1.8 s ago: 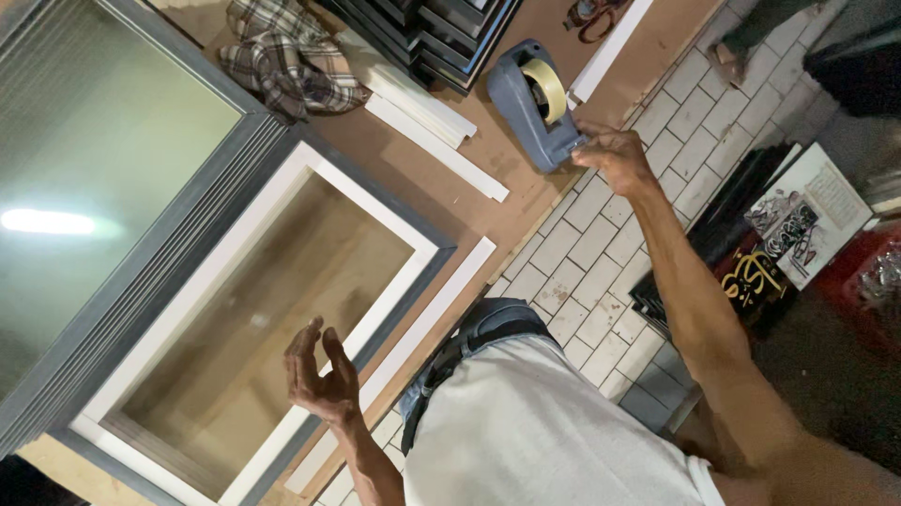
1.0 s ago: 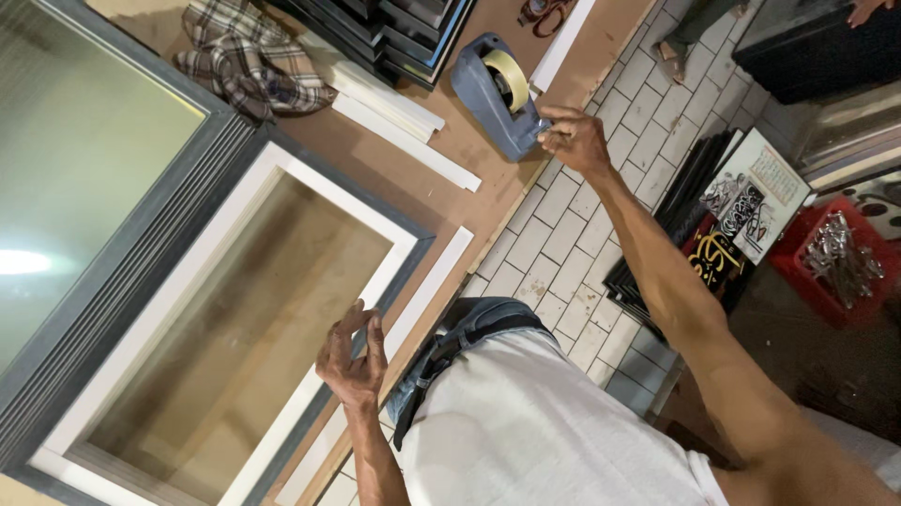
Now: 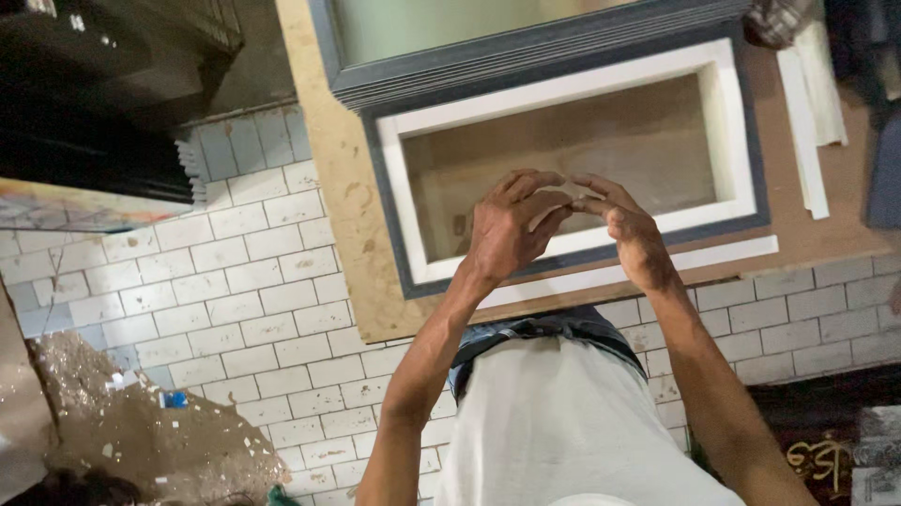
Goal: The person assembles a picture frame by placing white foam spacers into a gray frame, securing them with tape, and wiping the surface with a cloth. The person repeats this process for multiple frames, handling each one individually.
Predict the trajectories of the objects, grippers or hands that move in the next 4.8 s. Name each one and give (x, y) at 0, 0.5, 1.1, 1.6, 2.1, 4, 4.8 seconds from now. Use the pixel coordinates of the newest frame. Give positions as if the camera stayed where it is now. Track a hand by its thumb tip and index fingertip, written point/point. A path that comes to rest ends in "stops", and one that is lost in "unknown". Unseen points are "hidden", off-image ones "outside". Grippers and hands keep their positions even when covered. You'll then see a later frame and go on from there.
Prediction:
piece of clear tape: (570, 194) (392, 155) (399, 134) (399, 125) (397, 122) hidden hidden
left hand: (565, 212)/(566, 197) (374, 169)/(368, 160) (395, 133)/(397, 130) (393, 133)/(394, 117) (385, 136)/(388, 119) unknown
right hand: (617, 220)/(581, 203) (451, 189)/(447, 150) (397, 189)/(405, 147) (403, 191)/(407, 145) (405, 196)/(408, 129) (665, 303)/(684, 289) (742, 302)/(752, 280)

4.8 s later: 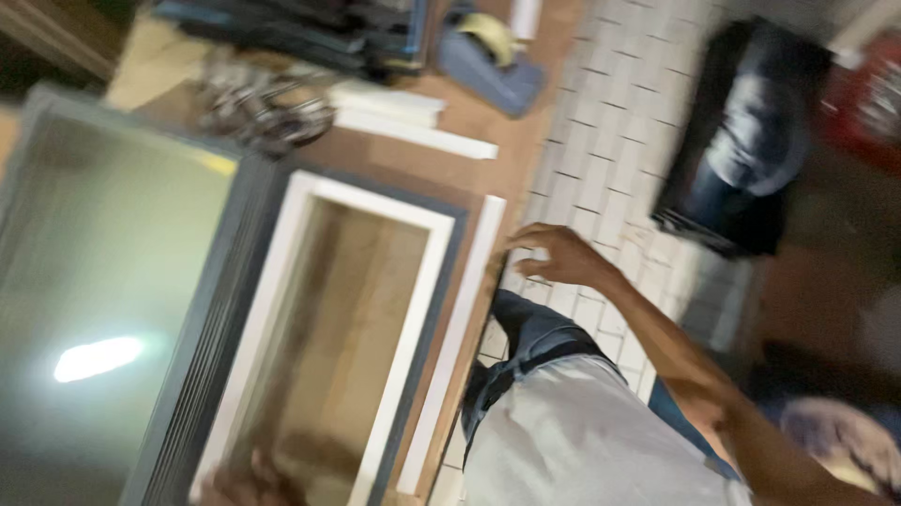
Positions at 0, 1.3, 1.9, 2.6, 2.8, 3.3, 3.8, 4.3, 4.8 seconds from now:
left hand: (245, 445)/(207, 460) (371, 329)/(348, 321) (364, 215)/(291, 184) (417, 249)/(375, 206) (419, 245)/(379, 203) (420, 247)/(389, 206) (427, 251)/(390, 206) (425, 251)/(384, 205) (434, 238)/(393, 201)
right hand: (519, 271)/(506, 248) (437, 233)/(423, 215) (432, 265)/(430, 239) (427, 264)/(421, 238) (428, 264)/(422, 238) (429, 264)/(424, 236) (446, 277)/(431, 241) (447, 281)/(435, 251) (448, 280)/(431, 246)

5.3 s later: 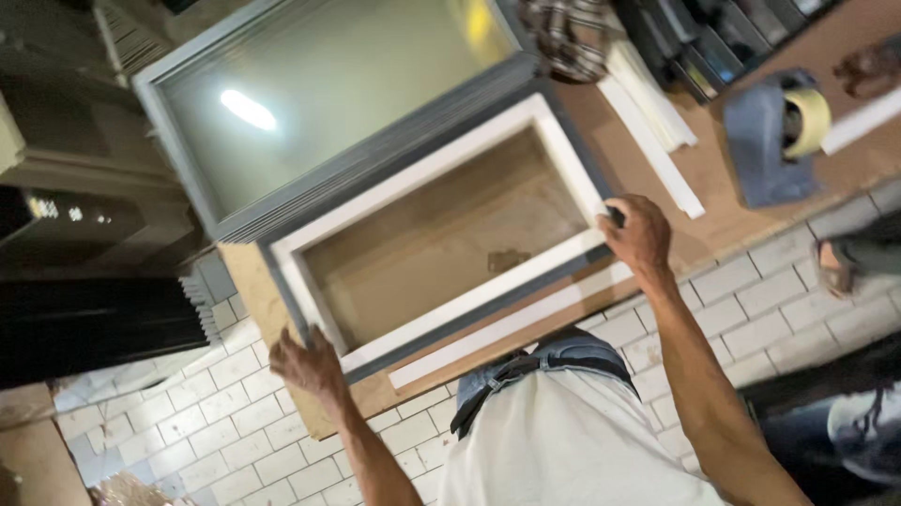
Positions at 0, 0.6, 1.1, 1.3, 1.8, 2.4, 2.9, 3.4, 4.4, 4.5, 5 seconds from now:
plaid cloth: (570, 35) (570, 35) (570, 35) (570, 35) (570, 35) (570, 35) (570, 35) (570, 35) (527, 201) (523, 192) (518, 129)
gray picture frame with glass: (331, 84) (331, 84) (325, 71) (327, 74) (420, 235) (435, 244) hidden hidden (451, 230) (451, 229) (460, 237)
left hand: (315, 319)/(285, 321) (310, 318)/(303, 323) (186, 156)/(177, 161) (194, 155)/(181, 165) (283, 354)/(274, 356) (309, 331)/(299, 327) unknown
right hand: (599, 217)/(609, 202) (601, 201)/(616, 191) (496, 11)/outside (488, 1)/outside (614, 171)/(627, 153) (590, 186)/(607, 173) (589, 193)/(606, 170) (598, 169)/(596, 168) (513, 254)/(516, 216) (507, 246)/(518, 204) (505, 159)/(525, 98)

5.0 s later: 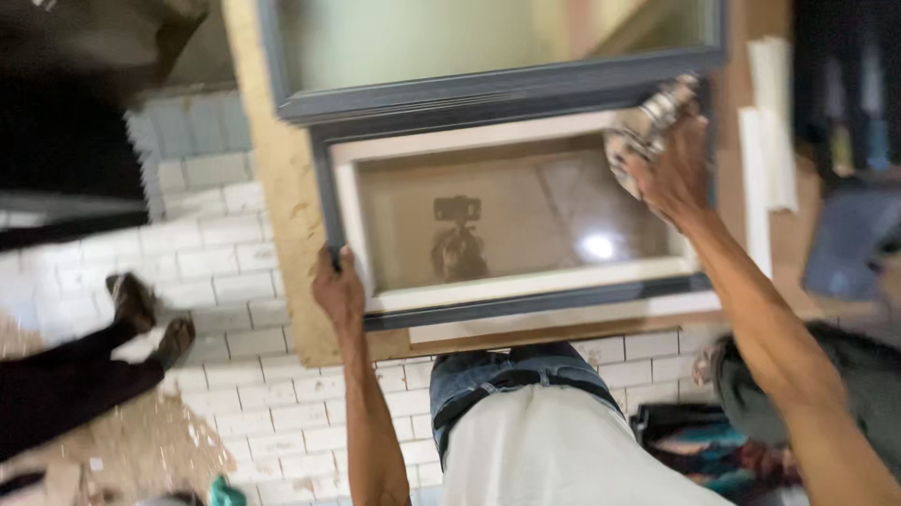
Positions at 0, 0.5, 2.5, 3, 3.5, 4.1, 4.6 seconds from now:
plaid cloth: (648, 129) (345, 186) (670, 256) (785, 162) (790, 174) (773, 193) (773, 193)
gray picture frame with glass: (514, 211) (532, 203) hidden hidden (489, 194) (518, 196) (546, 202)
right hand: (620, 157)/(669, 97) (343, 222)/(335, 163) (593, 255)/(601, 236) (710, 150)/(755, 119) (683, 187)/(692, 159) (722, 211)/(736, 187) (711, 308)/(723, 280)

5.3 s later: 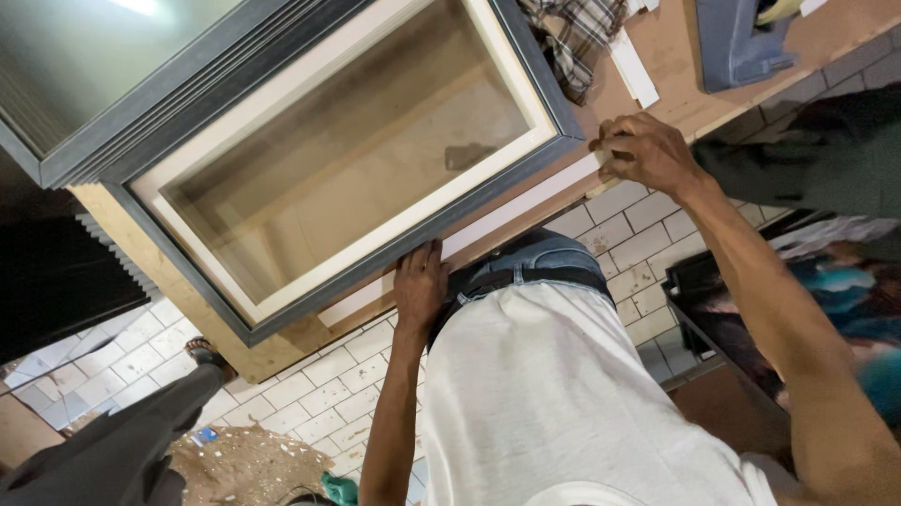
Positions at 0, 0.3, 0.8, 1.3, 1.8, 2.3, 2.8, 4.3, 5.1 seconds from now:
long white foam strip: (465, 236) (468, 238) (478, 231) (315, 94) (293, 59) (290, 67) stops
long white foam strip: hidden hidden hidden (459, 231) (459, 231) (468, 239) (470, 243) (429, 189) (406, 204)
left hand: (448, 263)/(439, 241) (449, 266)/(443, 252) (384, 298)/(381, 299) (223, 194)/(176, 177) (209, 143)/(142, 146) (217, 174)/(179, 172) (407, 295)/(386, 276) (316, 279)/(273, 279) (297, 295)/(262, 295)
right hand: (607, 169)/(601, 151) (611, 163)/(610, 152) (629, 137)/(627, 133) outside outside (617, 150)/(623, 134) (606, 174)/(600, 155) (570, 98)/(575, 88) (549, 110)/(559, 88)

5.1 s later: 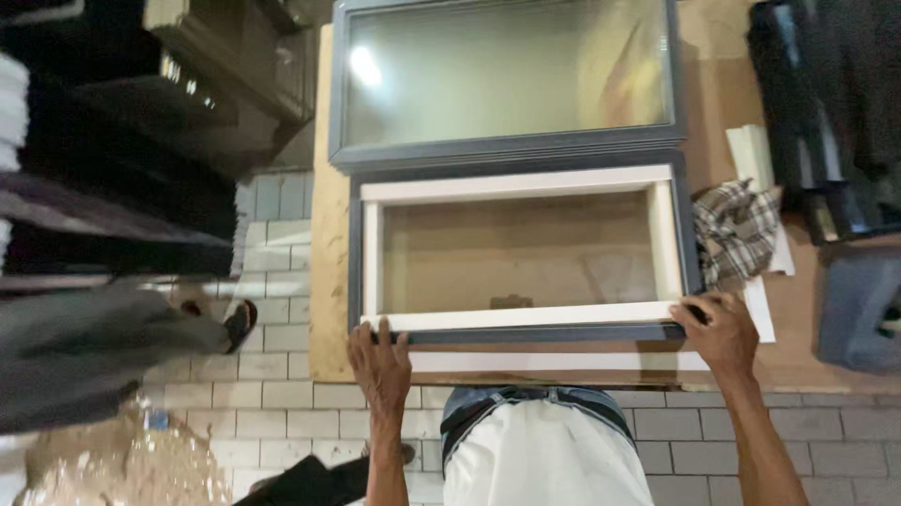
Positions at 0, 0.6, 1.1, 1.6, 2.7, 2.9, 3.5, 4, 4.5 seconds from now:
long white foam strip: (521, 318) (536, 314) (534, 311) (503, 328) (521, 332) stops
short white foam strip: (757, 302) (757, 302) (757, 302) (757, 302) (766, 322) (766, 332) (662, 265) (671, 260) (679, 263)
left hand: (403, 336)/(382, 320) (399, 336)/(369, 321) (394, 336)/(369, 321) (382, 345)/(366, 335) (591, 330)/(593, 317) (657, 351)/(655, 335) (660, 251)/(634, 216) (669, 256)/(662, 207) (678, 264)/(672, 216)
right hand: (672, 312)/(687, 301) (677, 320)/(689, 314) (670, 324)/(679, 313) (693, 351)/(709, 330) (778, 367)/(779, 370) (764, 389)/(754, 397) (665, 353)/(662, 368) (701, 346)/(702, 353) (739, 351)/(770, 342)

